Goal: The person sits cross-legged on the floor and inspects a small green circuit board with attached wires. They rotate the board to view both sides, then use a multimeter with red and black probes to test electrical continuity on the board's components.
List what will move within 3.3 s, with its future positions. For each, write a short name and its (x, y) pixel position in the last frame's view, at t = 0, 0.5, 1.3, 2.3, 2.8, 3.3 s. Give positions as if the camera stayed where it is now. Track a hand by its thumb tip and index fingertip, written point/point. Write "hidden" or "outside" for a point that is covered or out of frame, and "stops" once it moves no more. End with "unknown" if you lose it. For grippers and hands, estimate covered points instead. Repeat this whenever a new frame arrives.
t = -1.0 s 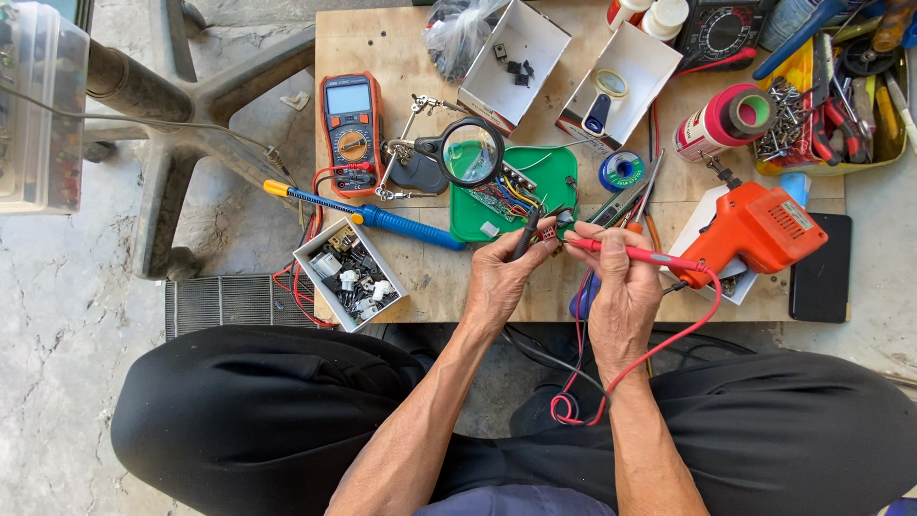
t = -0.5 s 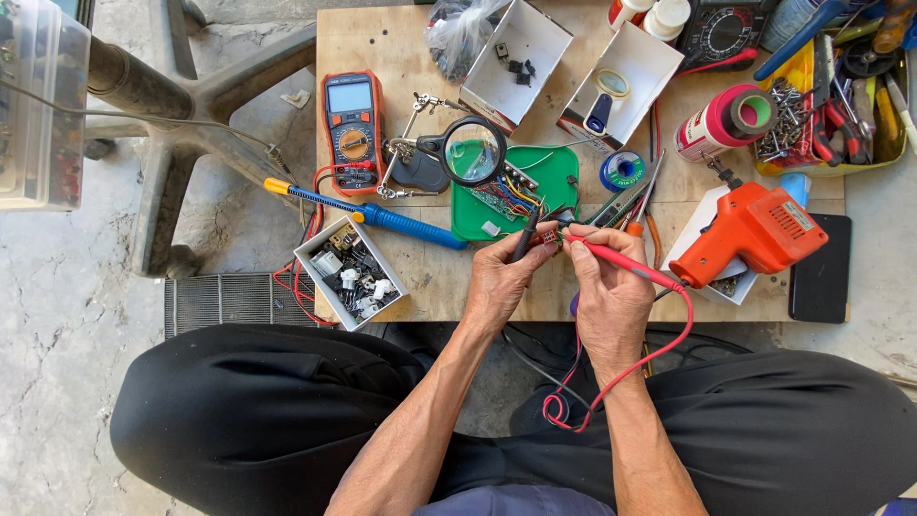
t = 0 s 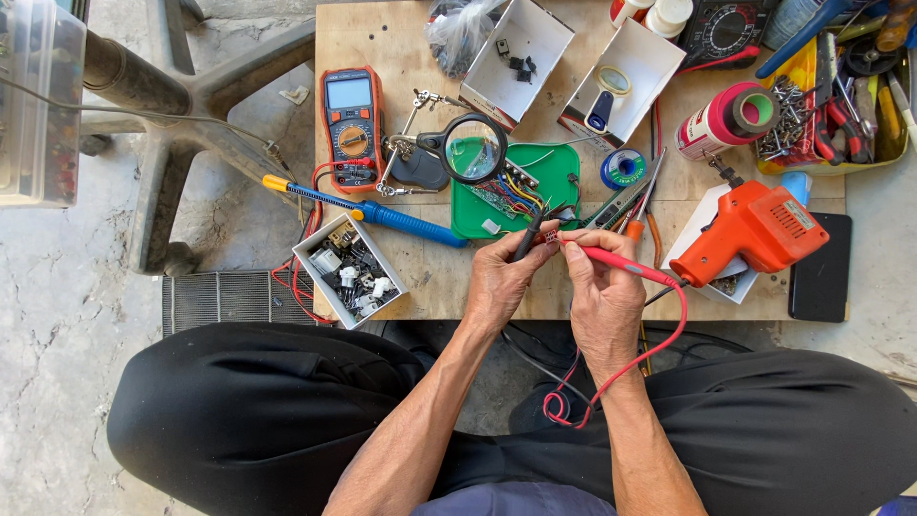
red multimeter probe: (616, 261) (599, 262) stops
black multimeter probe: (529, 238) (531, 239) (495, 276) (481, 229) (479, 227) (497, 229)
left hand: (560, 242)/(551, 218) (558, 246)/(551, 221) (498, 250)/(516, 223) (513, 220)/(517, 208) (521, 226)/(528, 226) (534, 229)/(536, 226)
right hand: (575, 241)/(581, 240) (562, 244)/(567, 241) (565, 240)/(566, 239) (569, 238)/(568, 241) (565, 240)/(564, 243) (560, 242)/(559, 243)

